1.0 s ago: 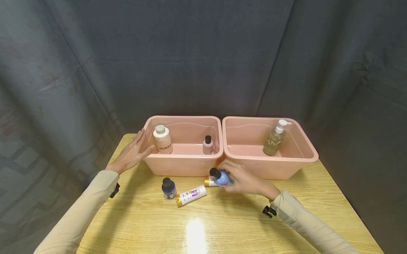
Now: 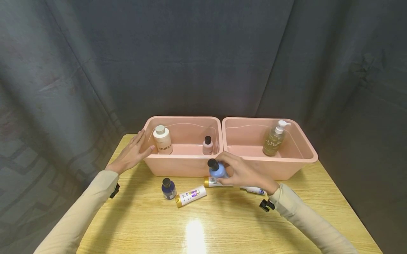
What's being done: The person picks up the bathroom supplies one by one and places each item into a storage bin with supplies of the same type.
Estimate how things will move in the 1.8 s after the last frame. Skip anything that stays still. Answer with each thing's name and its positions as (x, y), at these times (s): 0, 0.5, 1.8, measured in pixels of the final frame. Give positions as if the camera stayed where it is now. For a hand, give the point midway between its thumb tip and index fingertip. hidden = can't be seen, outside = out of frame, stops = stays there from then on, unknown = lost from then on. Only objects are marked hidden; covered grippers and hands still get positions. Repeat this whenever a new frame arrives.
light blue bottle with black cap: (218, 170) (215, 167) (208, 154)
right hand: (217, 174) (215, 169) (208, 153)

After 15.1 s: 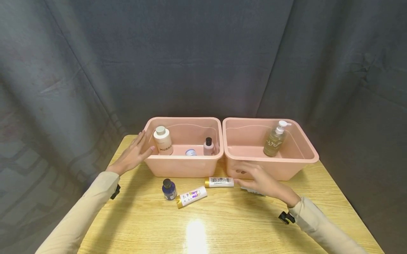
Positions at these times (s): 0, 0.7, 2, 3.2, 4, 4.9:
small white bottle with blue label: (253, 191) (253, 191) (253, 191) (251, 187) (248, 187) (244, 188)
right hand: (236, 176) (240, 181) (250, 186) (251, 191) (249, 190) (244, 188)

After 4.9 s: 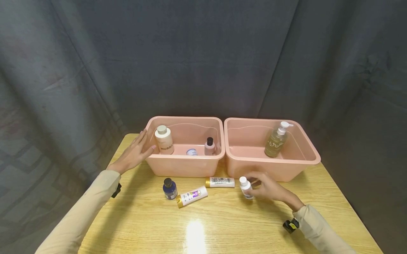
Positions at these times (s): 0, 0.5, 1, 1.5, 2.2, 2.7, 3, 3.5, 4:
small white bottle with blue label: (246, 188) (243, 185) (239, 181) (235, 175) (229, 162) (223, 155) (221, 152) (218, 147) (214, 142)
right hand: (245, 189) (244, 185) (241, 179) (236, 174) (231, 159) (226, 152) (223, 149) (220, 144) (216, 139)

